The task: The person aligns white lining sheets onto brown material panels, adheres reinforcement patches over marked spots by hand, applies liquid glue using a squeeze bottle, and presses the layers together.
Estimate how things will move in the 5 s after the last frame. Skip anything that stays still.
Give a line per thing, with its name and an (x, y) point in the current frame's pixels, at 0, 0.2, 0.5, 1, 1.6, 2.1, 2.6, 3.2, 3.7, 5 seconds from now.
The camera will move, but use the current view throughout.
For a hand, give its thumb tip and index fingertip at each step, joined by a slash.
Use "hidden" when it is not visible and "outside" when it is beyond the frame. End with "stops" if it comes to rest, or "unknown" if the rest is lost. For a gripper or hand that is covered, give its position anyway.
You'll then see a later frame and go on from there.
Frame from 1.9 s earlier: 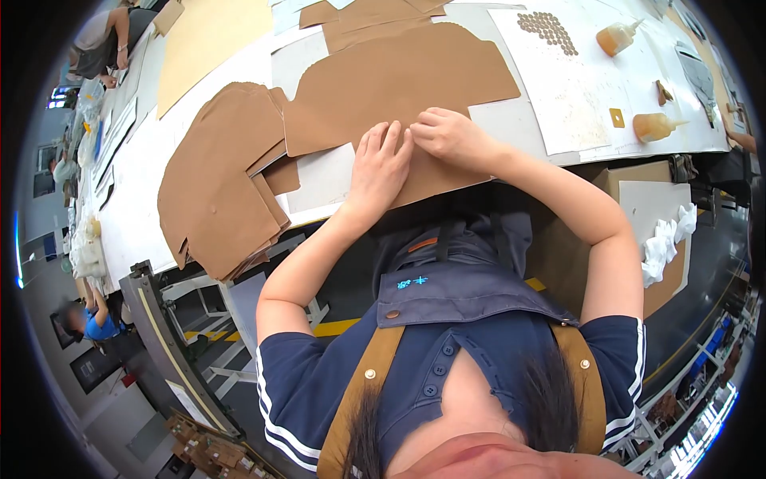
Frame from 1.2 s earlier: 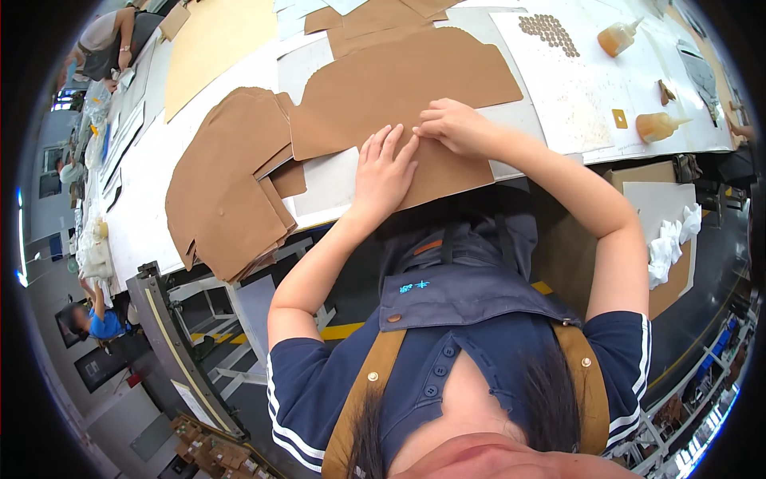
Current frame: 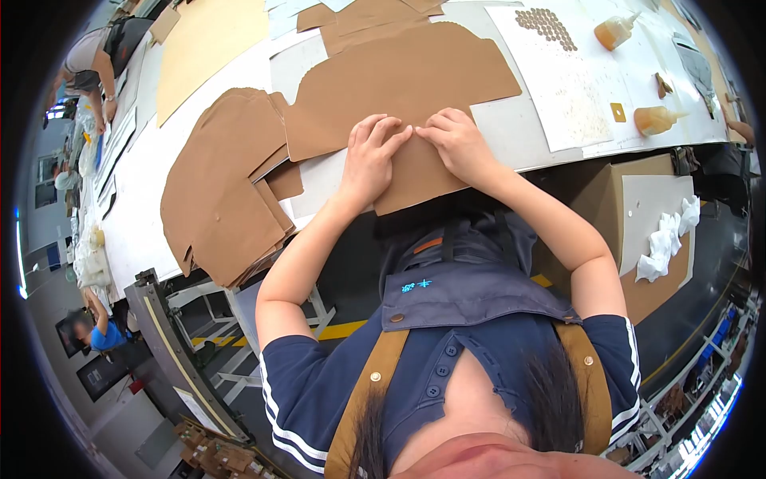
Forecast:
left hand: (387, 150)/(409, 130) (386, 150)/(409, 130) (390, 157)/(408, 131) (396, 158)/(409, 134) (391, 152)/(406, 132) (383, 143)/(408, 130) (388, 158)/(410, 132) (389, 162)/(397, 137) (329, 167)/(323, 149) (337, 53)/(328, 40)
right hand: (434, 144)/(424, 135) (427, 150)/(420, 139) (431, 145)/(425, 132) (434, 133)/(422, 127) (437, 136)/(422, 129) (431, 144)/(426, 132) (431, 143)/(424, 132) (428, 140)/(420, 133) (481, 112)/(469, 105) (475, 128)/(467, 120)

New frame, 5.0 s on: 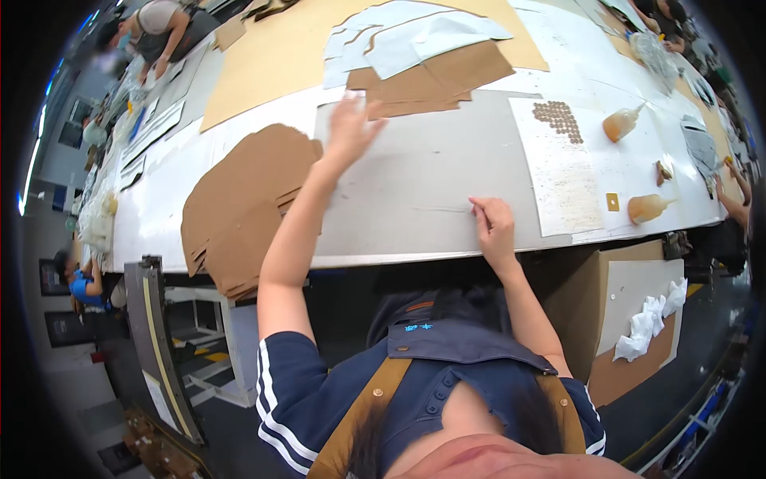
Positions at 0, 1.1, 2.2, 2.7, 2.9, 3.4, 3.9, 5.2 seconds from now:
brown T-shaped panel with white lining: (433, 50) (433, 147) (422, 167) stops
yellow square template with hole: (613, 201) (613, 201) (616, 188) (442, 203) (430, 196) stops
left hand: (377, 120)/(371, 106) (385, 197)/(409, 196) (425, 223)/(427, 192) (424, 228)/(416, 190) (423, 228)/(417, 189) (423, 226)/(422, 196) (423, 225)/(422, 196) (423, 226)/(428, 203)
right hand: (478, 209)/(473, 201) (520, 197)/(512, 184) (612, 194)/(624, 185) (449, 212)/(449, 175) (437, 205)/(434, 169) (438, 204)/(435, 171) (439, 203)/(436, 172) (581, 141)/(582, 142)

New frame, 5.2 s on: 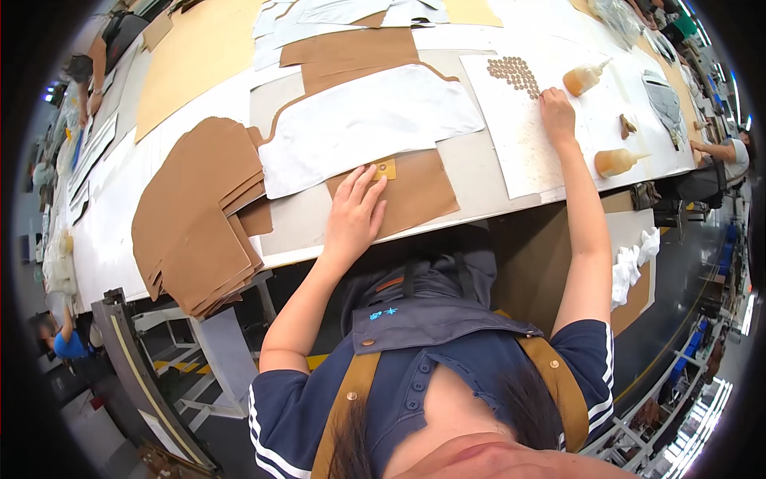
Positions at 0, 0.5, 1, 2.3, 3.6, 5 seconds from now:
yellow square template with hole: (384, 169) (383, 170) (383, 170) (380, 171) (377, 172) (460, 138)
small round reinforcement patch: hidden (537, 91) (391, 170) (393, 171) (380, 169) (385, 159)
right hand: (541, 97)/(543, 97) (538, 90)/(533, 90) (395, 173)/(399, 173) (396, 170)/(400, 168) (386, 161)/(386, 153) (471, 136)/(467, 138)

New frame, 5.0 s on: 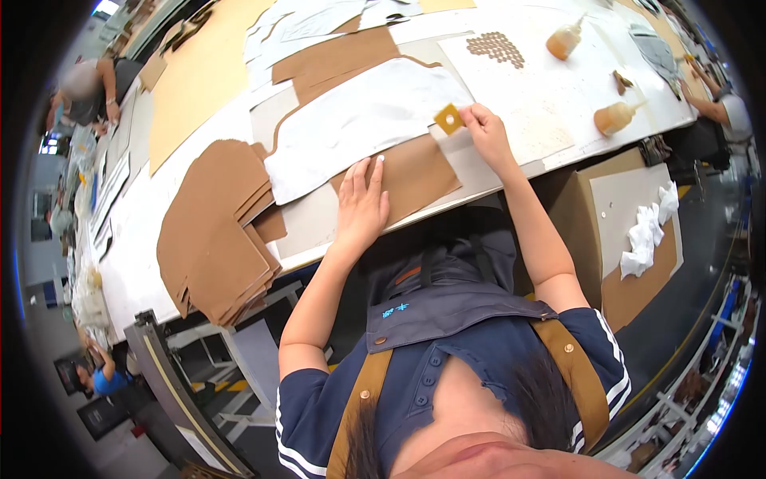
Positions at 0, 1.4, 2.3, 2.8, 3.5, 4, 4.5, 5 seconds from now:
yellow square template with hole: (449, 119) (463, 136) stops
amber glue squeeze bottle: (614, 117) (609, 83) (381, 110) (366, 120) (363, 120) (361, 122) (366, 149) (442, 118)
left hand: (386, 195)/(376, 158) (325, 96)/(313, 94) (331, 132)/(321, 118) (332, 131)/(323, 114) (332, 131)/(325, 115) (332, 130)/(325, 114) (334, 131)/(325, 114) (337, 135)/(342, 123)
right hand: (459, 115)/(457, 118) (619, 90)/(619, 78) (385, 110)/(394, 82) (367, 112)/(378, 94) (364, 112)/(376, 95) (362, 115)/(373, 96) (365, 143)/(375, 122) (466, 99)/(445, 98)

